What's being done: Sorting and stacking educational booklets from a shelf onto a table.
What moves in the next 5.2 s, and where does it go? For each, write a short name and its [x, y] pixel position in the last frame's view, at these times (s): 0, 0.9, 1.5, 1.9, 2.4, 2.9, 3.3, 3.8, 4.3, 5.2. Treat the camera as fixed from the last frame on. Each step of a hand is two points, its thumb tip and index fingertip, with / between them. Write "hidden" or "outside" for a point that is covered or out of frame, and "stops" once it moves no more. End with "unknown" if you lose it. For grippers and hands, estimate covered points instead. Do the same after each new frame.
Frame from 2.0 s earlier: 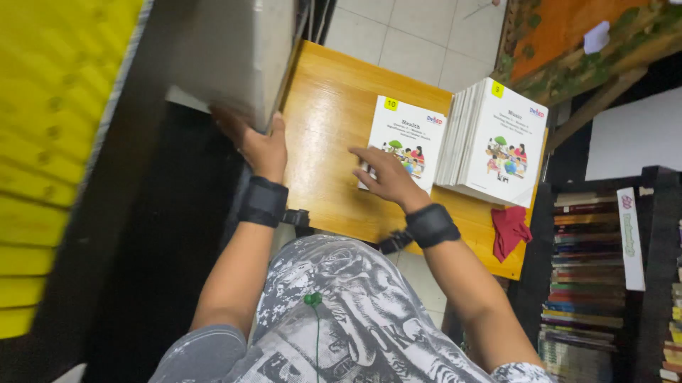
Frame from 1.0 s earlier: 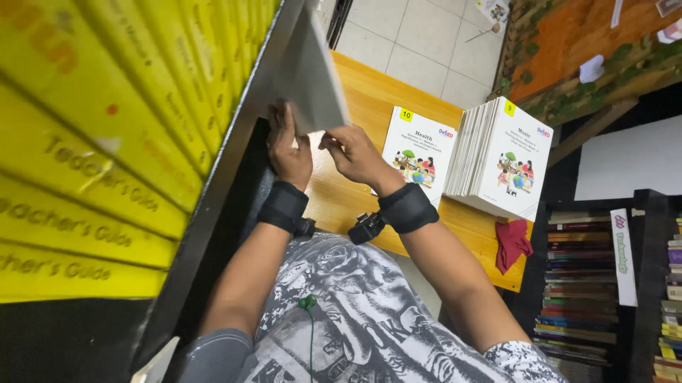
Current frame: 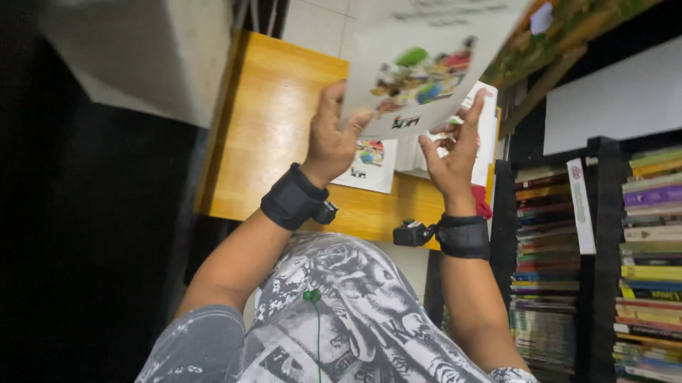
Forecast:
white Health 10 booklet: [426, 48] [423, 69] [356, 96] [355, 131] [367, 137] [367, 135] [366, 135] [365, 132] [362, 132] [368, 164]
left hand: [366, 120]/[357, 94] [392, 132]/[372, 99] [344, 141]/[323, 110] [335, 152]/[325, 118] [335, 182]/[328, 130] [328, 183]/[329, 135] [324, 176]/[328, 137] [327, 180]/[330, 137] [330, 183]/[321, 131] [263, 121]/[225, 92]
right hand: [422, 141]/[484, 94] [452, 165]/[483, 119] [407, 171]/[417, 127] [389, 189]/[392, 156] [387, 195]/[395, 165] [390, 188]/[399, 166] [389, 188]/[396, 168] [391, 187]/[396, 165] [390, 191]/[398, 166] [356, 171]/[352, 154]

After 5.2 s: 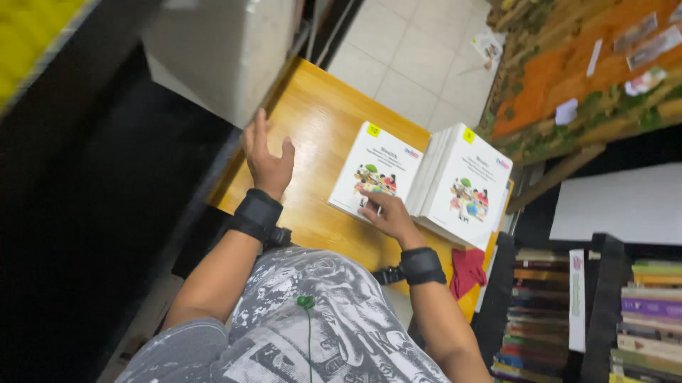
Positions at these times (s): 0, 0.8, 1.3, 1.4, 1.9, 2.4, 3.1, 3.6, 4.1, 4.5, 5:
white Health 10 booklet: hidden [248, 78] [361, 143] [375, 150] [436, 125] [516, 178] [406, 219] [412, 207] [422, 196] [421, 195] [417, 196]
left hand: [292, 144]/[266, 111] [279, 130]/[266, 118] [296, 166]/[313, 137] [306, 167]/[321, 144] [353, 164]/[345, 135] [389, 194]/[383, 157] [339, 242]/[320, 191] [343, 235]/[336, 190] [345, 226]/[331, 188] [342, 222]/[334, 190] [341, 222]/[334, 189]
right hand: [362, 210]/[363, 194] [292, 137]/[289, 110] [354, 153]/[369, 121] [364, 158]/[389, 120] [414, 206]/[468, 166] [440, 225]/[494, 189] [385, 249]/[390, 211] [384, 252]/[391, 219] [388, 247]/[396, 217] stops

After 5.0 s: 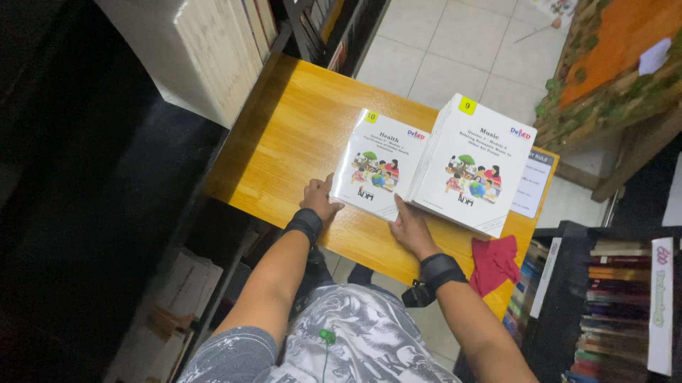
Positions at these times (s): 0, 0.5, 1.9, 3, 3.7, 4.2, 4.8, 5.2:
white Health 10 booklet: [380, 164] [365, 171] [252, 186] stops
white Health 10 booklet: hidden hidden hidden [350, 69] [355, 72] [359, 80] [376, 94] [392, 118]
left hand: [342, 205]/[333, 173] [337, 216]/[334, 175] [272, 123]/[261, 119] [292, 141]/[292, 115] [295, 152]/[283, 110] [299, 157]/[286, 114] [309, 165]/[299, 121] [335, 182]/[323, 122]
right hand: [391, 223]/[397, 193] [391, 228]/[394, 197] [277, 148]/[269, 119] [360, 140]/[390, 100] [371, 182]/[407, 135] [375, 188]/[407, 143] [383, 200]/[416, 159] [398, 207]/[437, 171]

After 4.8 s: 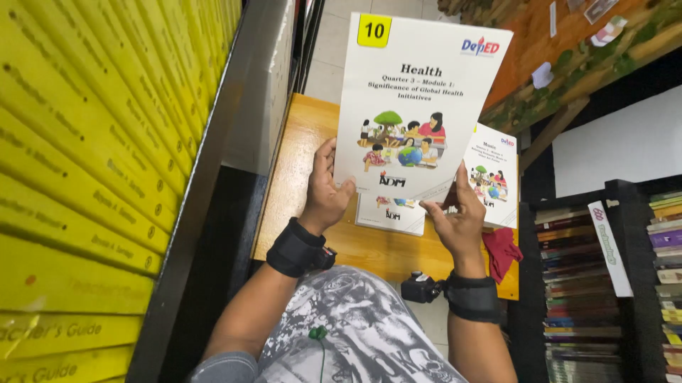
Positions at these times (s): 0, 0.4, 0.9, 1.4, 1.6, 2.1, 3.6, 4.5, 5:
white Health 10 booklet: [416, 106] [413, 127] [389, 174] [392, 174] [394, 173] [396, 173] [387, 170] [358, 159] [358, 159]
left hand: [351, 180]/[337, 138] [367, 193]/[351, 138] [358, 220]/[354, 177] [361, 222]/[352, 183] [360, 219]/[351, 182] [360, 218]/[351, 182] [356, 216]/[346, 180] [256, 137]/[200, 129] [268, 148]/[256, 137]
right hand: [425, 201]/[462, 159] [423, 207]/[456, 169] [407, 227]/[418, 203] [409, 229]/[413, 210] [411, 229]/[416, 206] [413, 224]/[418, 202] [405, 226]/[408, 206] [327, 174]/[322, 156] [288, 130]/[279, 125]

